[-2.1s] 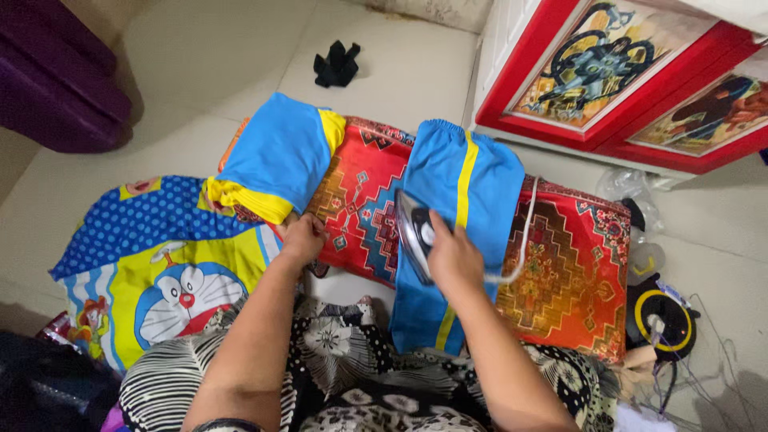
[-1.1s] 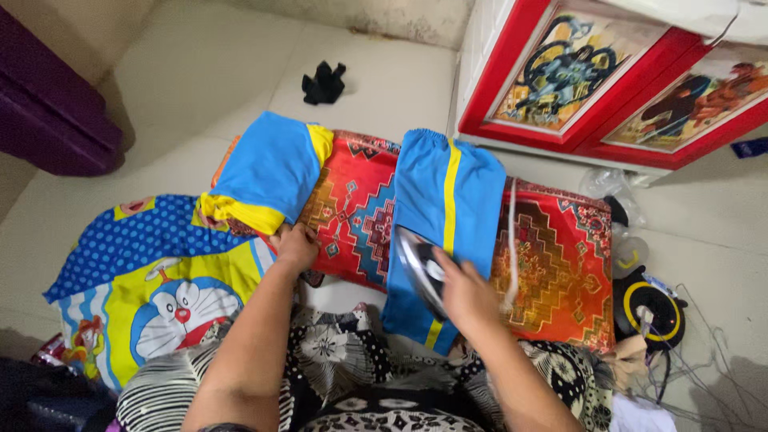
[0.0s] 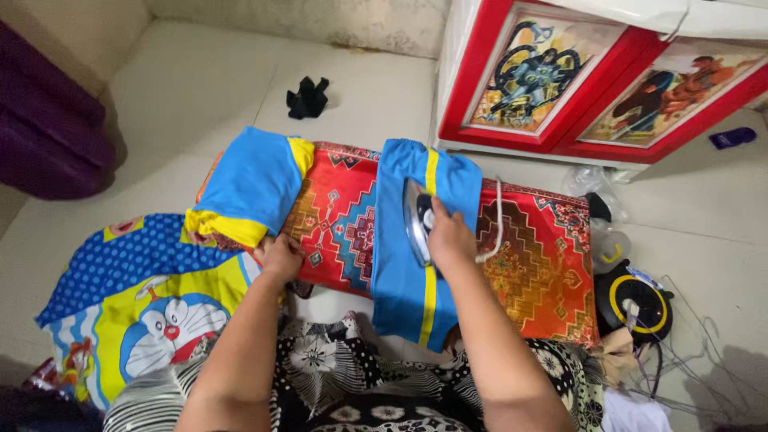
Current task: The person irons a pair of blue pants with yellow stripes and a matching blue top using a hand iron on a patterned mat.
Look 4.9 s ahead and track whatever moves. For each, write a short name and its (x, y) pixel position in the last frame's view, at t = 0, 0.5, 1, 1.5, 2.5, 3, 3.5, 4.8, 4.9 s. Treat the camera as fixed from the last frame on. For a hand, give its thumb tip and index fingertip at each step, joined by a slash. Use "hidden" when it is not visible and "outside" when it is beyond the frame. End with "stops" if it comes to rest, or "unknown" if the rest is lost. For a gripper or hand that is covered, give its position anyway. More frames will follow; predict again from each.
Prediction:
black and silver clothes iron: (421, 221) (464, 243) (512, 277) (527, 255) (555, 250) stops
blue pants with yellow stripe: (414, 246) (414, 246) (414, 246) (414, 246) (438, 285) (442, 289) (435, 229) stops
left hand: (303, 251)/(296, 247) (307, 254)/(300, 249) (304, 251)/(297, 247) (375, 306)/(363, 297) (404, 344)/(412, 335) (400, 354)/(403, 358) (364, 238)/(372, 241) (387, 293)/(377, 268) (388, 297)/(385, 269)
right hand: (439, 228)/(435, 201) (475, 259)/(484, 226) (534, 282)/(538, 253) (545, 260)/(558, 237) (451, 345)/(436, 331) (463, 361)/(445, 343) (488, 261)/(472, 254) (463, 299)/(474, 286) (463, 299)/(472, 277)

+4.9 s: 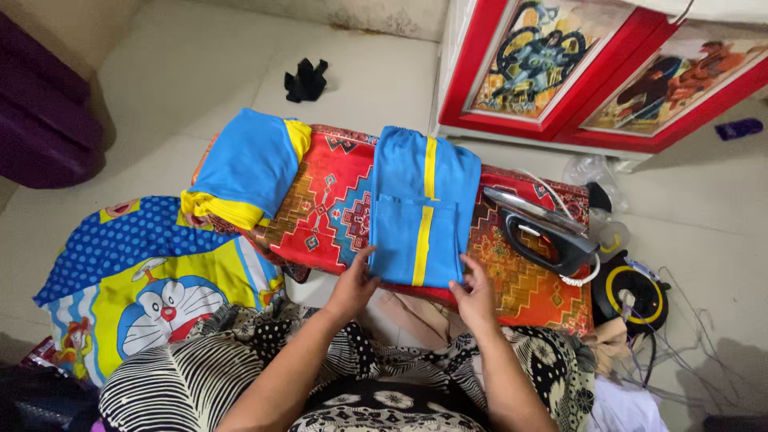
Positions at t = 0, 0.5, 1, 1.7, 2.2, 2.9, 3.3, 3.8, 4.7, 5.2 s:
black and silver clothes iron: (542, 233) (542, 233) (542, 233) (542, 233) (542, 233) (538, 209) (389, 220) (393, 235) (436, 205) (458, 231)
blue pants with yellow stripe: (424, 209) (428, 217) (423, 245) (429, 259) (416, 209) stops
left hand: (376, 280)/(373, 252) (377, 272)/(389, 261) (385, 316)/(393, 307) (384, 310)/(405, 286) (381, 246)/(382, 245) (374, 260)/(368, 251) (375, 264)/(363, 254) (324, 232)/(319, 226) (381, 259)/(360, 249) (385, 259)/(365, 252)
right hand: (451, 282)/(460, 261) (452, 288)/(447, 266) (471, 318)/(458, 306) (478, 327)/(464, 313) (418, 240)/(432, 203) (526, 229)/(537, 216) (413, 218)/(404, 197) (408, 237)/(404, 213) (449, 204)/(456, 182) (473, 236)/(475, 213)

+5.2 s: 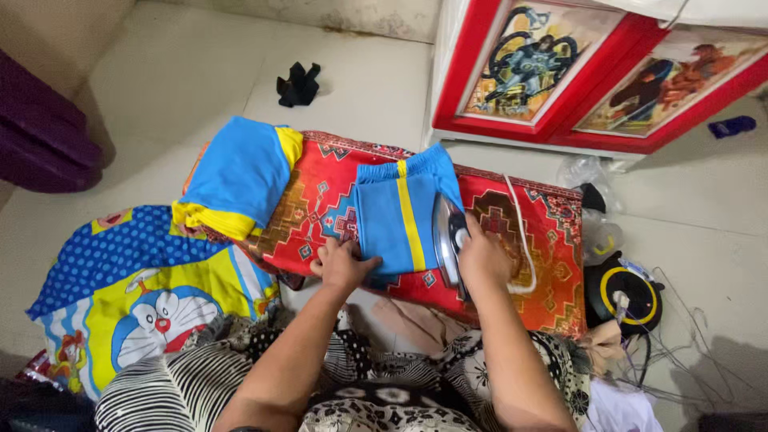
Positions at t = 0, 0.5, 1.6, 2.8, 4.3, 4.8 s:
black and silver clothes iron: (451, 239) (497, 250) (539, 264) (384, 204) (446, 288) (448, 210)
blue pants with yellow stripe: (404, 216) (404, 216) (407, 279) (377, 252) (390, 242) (394, 244)
left hand: (380, 267)/(359, 259) (376, 260)/(358, 258) (349, 277)/(366, 265) (355, 249)/(343, 237) stops
right hand: (466, 244)/(468, 220) (513, 247)/(514, 223) (463, 244)/(455, 228) (396, 193)/(396, 176) (459, 293)/(451, 269) (457, 195)/(465, 181)

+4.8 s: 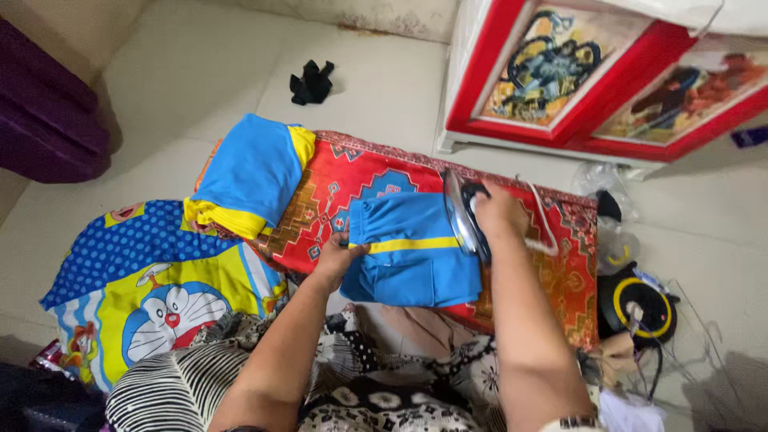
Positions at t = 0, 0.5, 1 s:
black and silver clothes iron: (467, 212) (503, 277) (498, 249)
left hand: (367, 248)/(358, 240) (381, 251)/(377, 247) (394, 253)/(393, 245)
right hand: (478, 197)/(486, 182) (514, 265)/(522, 243) (507, 233)/(518, 214)

